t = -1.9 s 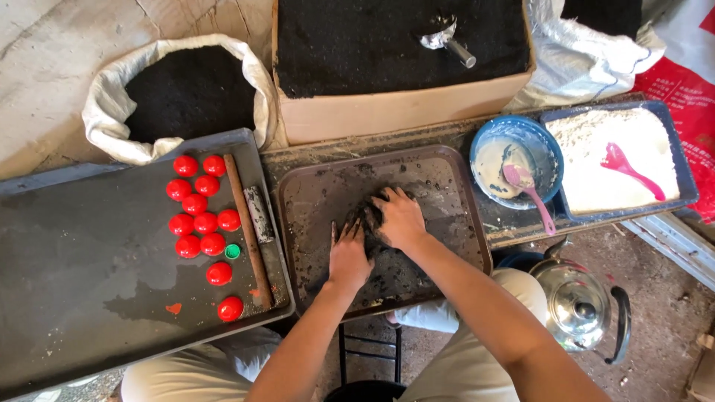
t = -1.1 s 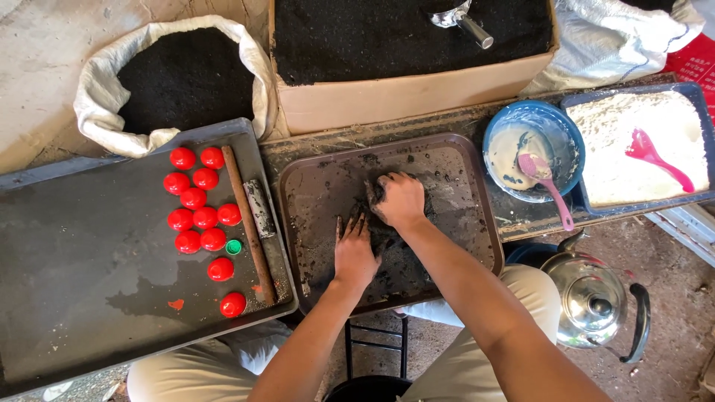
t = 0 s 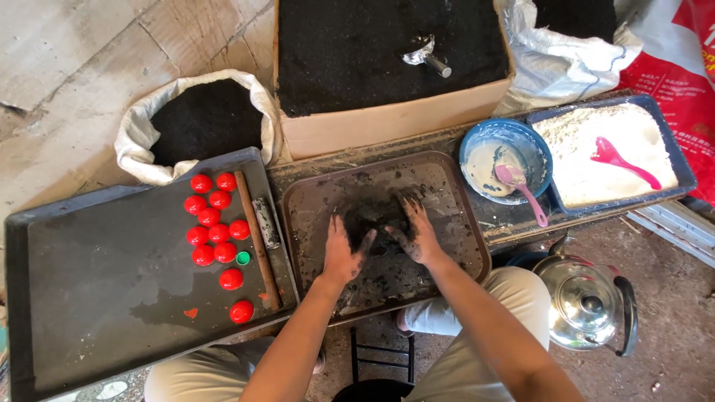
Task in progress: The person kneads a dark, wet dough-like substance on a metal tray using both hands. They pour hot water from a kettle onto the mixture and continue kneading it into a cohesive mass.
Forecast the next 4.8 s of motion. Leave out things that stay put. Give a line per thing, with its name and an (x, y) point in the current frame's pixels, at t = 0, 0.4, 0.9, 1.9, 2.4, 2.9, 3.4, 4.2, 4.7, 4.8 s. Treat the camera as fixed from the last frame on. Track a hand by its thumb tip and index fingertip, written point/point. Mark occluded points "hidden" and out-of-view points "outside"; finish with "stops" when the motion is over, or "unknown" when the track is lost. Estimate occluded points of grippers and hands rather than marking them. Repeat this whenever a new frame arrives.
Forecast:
black wet dough lump: (375, 223) (384, 230) (381, 228) (381, 205) (385, 225) (379, 216) (400, 205) (356, 224) (366, 216) (362, 223)
left hand: (379, 242)/(342, 219) (368, 265)/(366, 211) (369, 250)/(366, 210) (367, 222)/(366, 217) (373, 242)/(363, 208) (355, 211)/(355, 203) (410, 201)/(399, 196) (332, 208)/(345, 207) (362, 228)/(350, 209) (365, 237)/(351, 213)
right hand: (381, 229)/(395, 191) (405, 254)/(393, 198) (391, 259)/(388, 204) (383, 217)/(384, 200) (397, 241)/(386, 193) (391, 206)/(401, 190) (405, 198)/(405, 191) (360, 215)/(353, 204) (370, 206)/(368, 188) (360, 214)/(361, 192)

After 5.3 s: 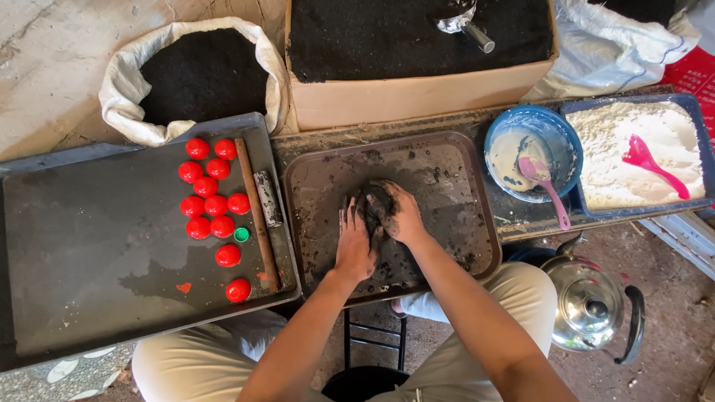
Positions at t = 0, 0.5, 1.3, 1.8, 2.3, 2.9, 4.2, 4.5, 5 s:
black wet dough lump: (375, 205) (377, 208) (381, 207) (388, 211) (385, 227) (381, 221) (385, 218) (384, 222) (383, 216)
left hand: (384, 245)/(362, 203) (379, 228)/(361, 198) (372, 202)/(359, 191) (383, 204)/(348, 189) (378, 230)/(374, 199) (373, 235)/(373, 202) (351, 256)/(359, 205) (353, 247)/(366, 206) (361, 236)/(365, 209)
right hand: (369, 199)/(370, 183) (385, 196)/(385, 200) (395, 197)/(402, 215) (404, 199)/(404, 187) (399, 254)/(399, 208) (388, 236)/(389, 201) (412, 217)/(410, 216) (422, 252)/(400, 206) (402, 237)/(396, 209)

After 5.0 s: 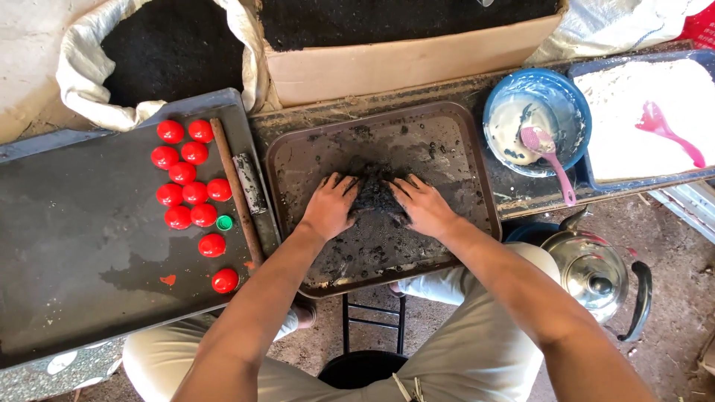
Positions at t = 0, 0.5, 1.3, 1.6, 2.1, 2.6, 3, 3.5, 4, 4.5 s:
left hand: (353, 216)/(356, 187) (357, 213)/(349, 181) (318, 212)/(347, 190) (331, 203)/(351, 191) (344, 215)/(352, 188) (359, 217)/(358, 178) (353, 211)/(356, 170) (360, 199)/(356, 172) (328, 230)/(354, 184) (347, 206)/(360, 178)
right hand: (395, 217)/(388, 187) (392, 214)/(392, 182) (429, 200)/(389, 188) (416, 201)/(389, 189) (401, 202)/(390, 187) (384, 208)/(384, 164) (391, 208)/(388, 182) (390, 201)/(386, 178) (439, 216)/(388, 184) (432, 213)/(399, 183)

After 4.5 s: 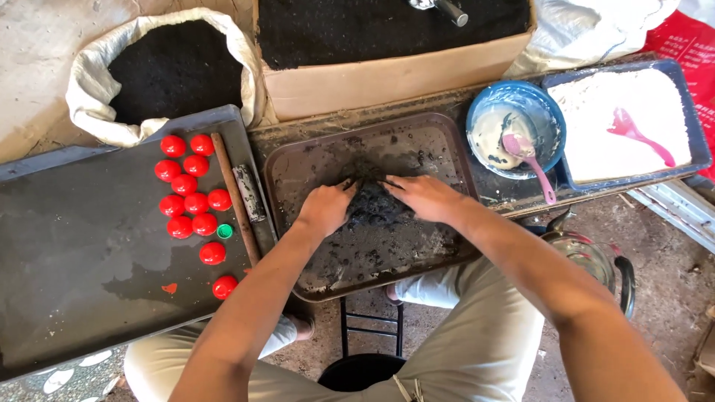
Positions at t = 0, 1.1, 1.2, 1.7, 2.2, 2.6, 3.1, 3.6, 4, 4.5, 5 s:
black wet dough lump: (372, 199) (370, 184) (368, 190) (360, 198) (366, 186) (354, 193) (364, 193) (362, 193) (368, 192) (368, 193) (376, 189)
left hand: (343, 213)/(354, 185) (361, 213)/(359, 184) (356, 214)/(356, 185) (346, 211)/(340, 197) (357, 204)/(345, 189) (338, 212)/(332, 211) (346, 209)/(338, 194) (341, 218)/(342, 203) (344, 216)/(337, 212) (341, 216)/(333, 222) (348, 218)/(337, 215)
right hand: (423, 216)/(391, 189) (383, 204)/(368, 159) (376, 202)/(364, 165) (377, 196)/(369, 179) (362, 195)/(366, 169) (373, 188)/(376, 191) (401, 217)/(379, 183) (384, 198)/(375, 182) (407, 218)/(387, 186) (395, 205)/(388, 187) (393, 198)/(386, 168)

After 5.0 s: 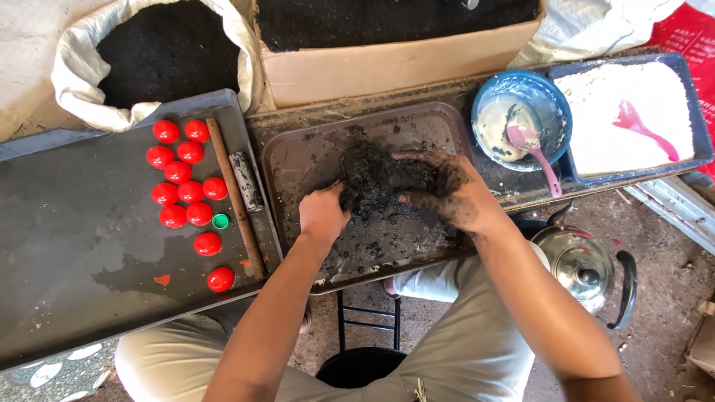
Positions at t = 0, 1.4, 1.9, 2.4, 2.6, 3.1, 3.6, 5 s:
left hand: (348, 209)/(335, 206) (346, 210)/(334, 218) (346, 212)/(334, 215) (348, 212)/(334, 217) (347, 214)/(334, 216) (346, 212)/(336, 211) (344, 210)/(333, 220) (390, 190)/(365, 151)
right hand: (398, 188)/(391, 155) (388, 160)/(397, 161) (390, 179)/(400, 173) (381, 179)/(390, 170) (384, 172)/(398, 173) (396, 158)/(425, 181) (390, 180)/(390, 176) (422, 199)/(395, 160)

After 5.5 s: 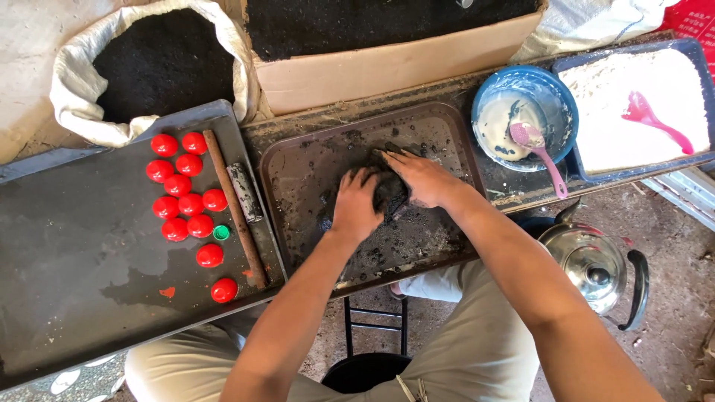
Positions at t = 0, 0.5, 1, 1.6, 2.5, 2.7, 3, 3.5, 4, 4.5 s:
black wet dough lump: (387, 191) (370, 202) (364, 198) (359, 195) (377, 195) (370, 197) (369, 197) (368, 202) (374, 193) (376, 208)
left hand: (381, 208)/(377, 178) (362, 239)/(338, 200) (382, 227)/(340, 180) (369, 229)/(345, 186) (370, 227)/(351, 186) (370, 228)/(351, 187) (371, 224)/(351, 186) (371, 222)/(349, 186) (369, 224)/(349, 187) (373, 245)/(363, 188)
right hand: (413, 200)/(382, 153) (390, 211)/(374, 164) (364, 200)/(366, 162) (354, 194)/(358, 170) (369, 193)/(379, 168) (379, 227)/(376, 170) (381, 220)/(368, 177) (378, 212)/(367, 175) (370, 183)/(369, 160) (394, 231)/(382, 180)

